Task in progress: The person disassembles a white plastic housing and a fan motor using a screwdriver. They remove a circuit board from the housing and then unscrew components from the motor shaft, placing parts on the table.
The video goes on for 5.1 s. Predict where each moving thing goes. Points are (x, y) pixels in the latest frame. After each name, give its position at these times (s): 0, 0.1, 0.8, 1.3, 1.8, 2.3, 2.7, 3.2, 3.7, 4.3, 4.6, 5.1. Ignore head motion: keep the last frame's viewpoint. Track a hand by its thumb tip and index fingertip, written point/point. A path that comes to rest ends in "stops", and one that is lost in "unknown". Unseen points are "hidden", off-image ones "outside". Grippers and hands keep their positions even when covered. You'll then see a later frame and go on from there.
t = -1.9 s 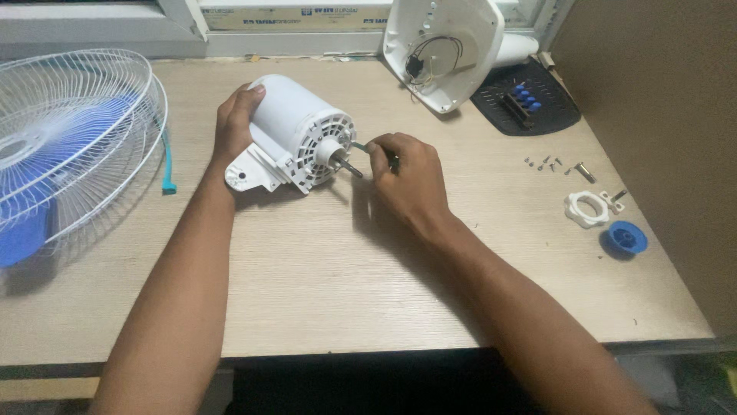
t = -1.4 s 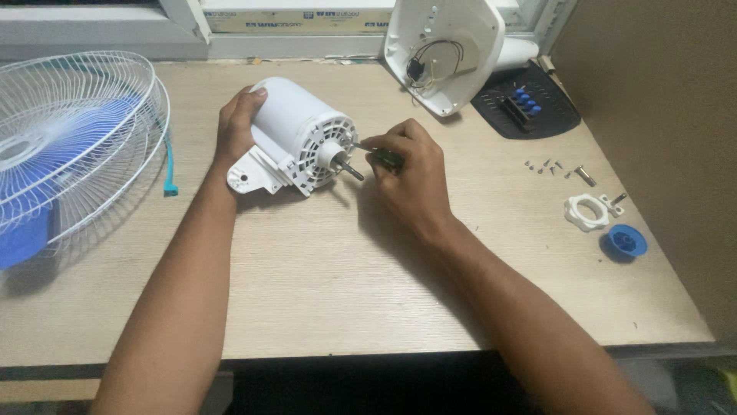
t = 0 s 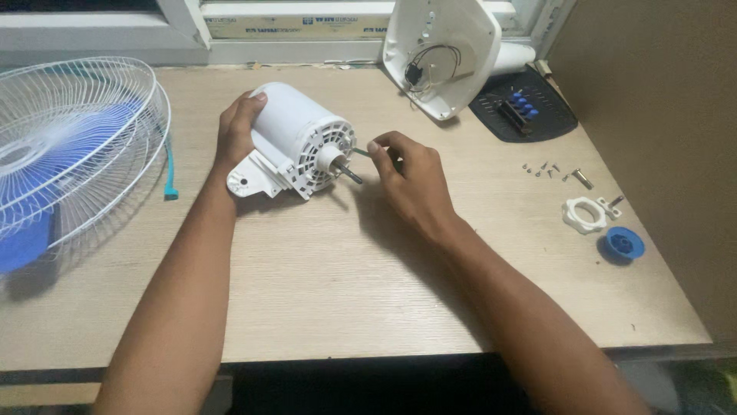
right hand: (370, 145)/(370, 144) (368, 153)/(367, 153) (362, 158)/(367, 151) (369, 165)/(360, 150) (365, 157)/(365, 151) (366, 163)/(361, 151) (361, 163)/(365, 145) (367, 152)/(362, 148) (375, 157)/(369, 157) (376, 157)/(369, 155) (376, 156)/(371, 154) (370, 158)/(369, 154)

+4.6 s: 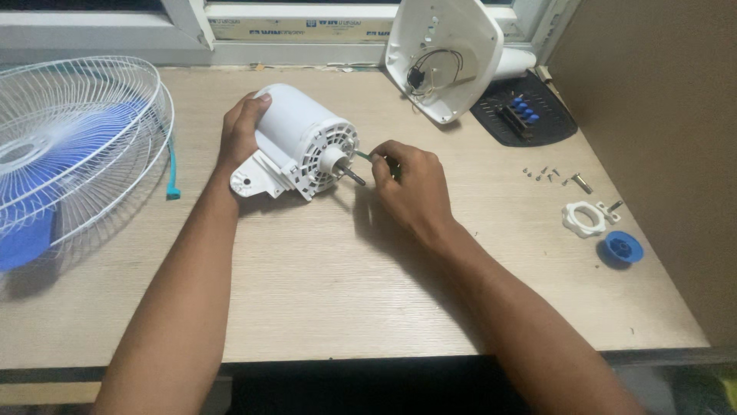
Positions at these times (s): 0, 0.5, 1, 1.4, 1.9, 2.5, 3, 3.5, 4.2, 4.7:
green-handled screwdriver: (385, 163) (386, 163) (384, 162) (384, 163) (385, 164) (384, 165) (385, 166) (385, 163) (386, 166) (386, 147)
right hand: (379, 159)/(374, 157) (373, 160)/(372, 157) (370, 165)/(365, 155) (368, 158)/(366, 151) (370, 159)/(367, 155) (370, 167)/(361, 155) (368, 164)/(358, 154) (364, 180)/(362, 167) (367, 170)/(358, 156) (377, 139)/(381, 134)

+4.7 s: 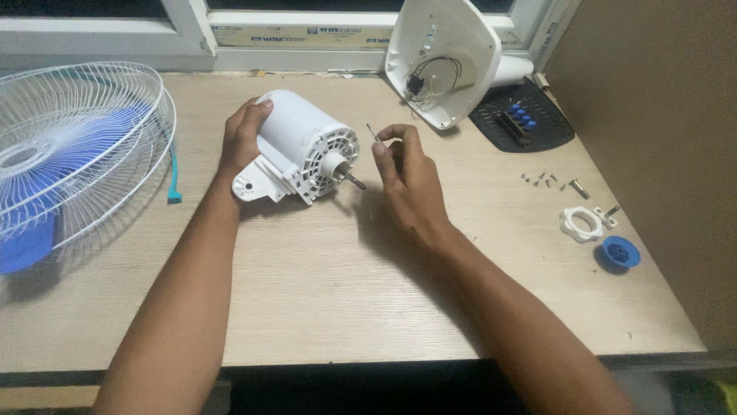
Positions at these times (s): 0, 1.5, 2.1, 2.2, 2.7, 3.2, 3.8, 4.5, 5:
white fan motor: (302, 148) (315, 151) stops
green-handled screwdriver: (386, 151) (395, 160) (403, 160) (406, 159) (433, 148) (523, 142) (538, 152) (548, 159) (547, 161)
small metal screw: hidden (362, 161) (368, 169) (369, 168) (400, 157) (502, 165) stops
left hand: (265, 107)/(281, 101) (284, 109)/(297, 105) stops
right hand: (377, 144)/(381, 138) (364, 160)/(363, 166) (380, 169)/(374, 170) (383, 168)/(377, 171) (399, 174)/(405, 167) (515, 152)/(521, 151) (510, 173)/(526, 157) (520, 176)/(527, 166) (517, 178)/(529, 171)

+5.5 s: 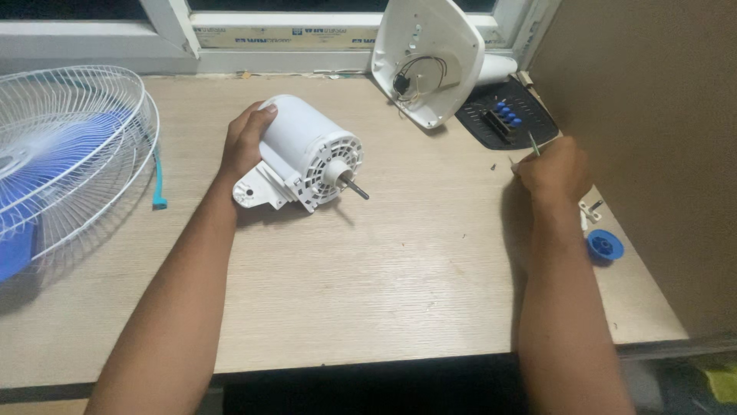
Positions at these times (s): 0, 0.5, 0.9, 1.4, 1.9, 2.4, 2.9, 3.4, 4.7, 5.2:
white fan motor: (304, 152) (306, 153) (305, 152) (306, 154) (307, 154) (306, 154) (307, 153) (308, 153) (327, 151) (322, 151)
green-handled screwdriver: (539, 154) (543, 159) (545, 159) (544, 139) (394, 156) (392, 175) (388, 173) (390, 166) (404, 151) (388, 148)
left hand: (272, 110)/(285, 106) (272, 110)/(287, 108) (272, 111)/(285, 108) (273, 111)/(287, 110) (274, 104)/(288, 108) (276, 110)/(288, 110) (274, 110)/(286, 113) (277, 108)/(284, 118) (284, 116)/(286, 111) (290, 116)/(291, 114)
right hand: (515, 170)/(527, 165) (510, 176)/(524, 170) (517, 175)/(529, 172) (513, 142)/(537, 137) (384, 155)/(375, 141) (374, 173)/(370, 170) (372, 164)/(370, 169) (378, 156)/(375, 162) (398, 142)/(394, 146) (387, 151)/(382, 136)

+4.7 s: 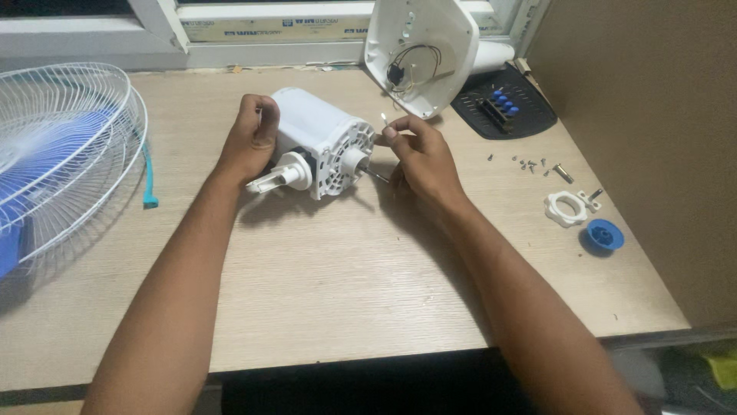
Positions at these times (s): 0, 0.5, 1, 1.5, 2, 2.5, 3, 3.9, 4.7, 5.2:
green-handled screwdriver: (396, 141) (379, 139) (381, 170) (380, 156) (382, 162) (381, 160) (385, 156) (373, 147) stops
left hand: (271, 108)/(274, 104) (277, 108)/(280, 106) (277, 105)/(279, 105) (278, 98)/(276, 100) (271, 100)/(270, 89) (314, 145)/(306, 104) (330, 150)/(314, 101) (329, 133)/(310, 100) stops
right hand: (390, 131)/(386, 136) (378, 142)/(372, 126) (369, 166)/(367, 170) (371, 152)/(364, 152) (371, 154)/(365, 153) (369, 152)/(366, 154) (382, 149)/(370, 143) (372, 142)/(366, 149) (369, 142)/(366, 148) (368, 148)/(367, 147)

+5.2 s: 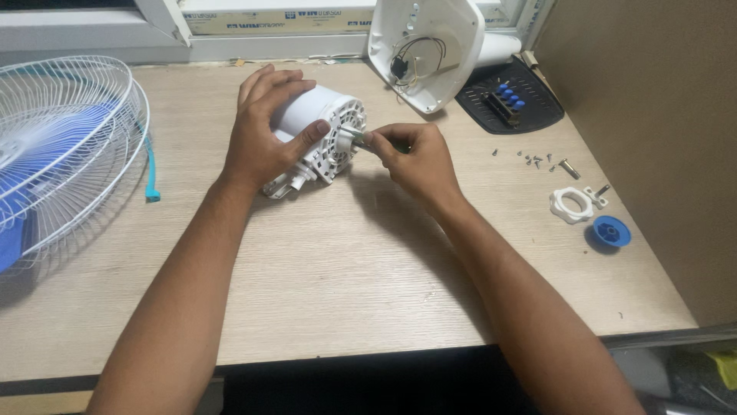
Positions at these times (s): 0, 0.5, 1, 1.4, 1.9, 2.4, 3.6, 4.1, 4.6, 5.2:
green-handled screwdriver: (375, 141) (376, 142) (375, 141) (377, 144) (377, 142) (380, 140) (379, 140) (377, 139) (394, 145) (383, 142)
left hand: (330, 128)/(311, 91) (331, 129)/(313, 93) (331, 129)/(313, 94) (330, 129)/(312, 92) (329, 127)/(311, 92) (329, 127)/(311, 92) (328, 127)/(310, 92) (366, 150)/(362, 119) (355, 144)/(361, 134) (356, 140)/(359, 133)
right hand: (369, 141)/(368, 141) (366, 143)/(365, 136) (365, 143)/(362, 134) (358, 147)/(364, 132) (365, 147)/(358, 133) (365, 145)/(362, 130) (370, 143)/(362, 132) (370, 145)/(366, 119) (361, 145)/(388, 86) (400, 134)/(391, 155)

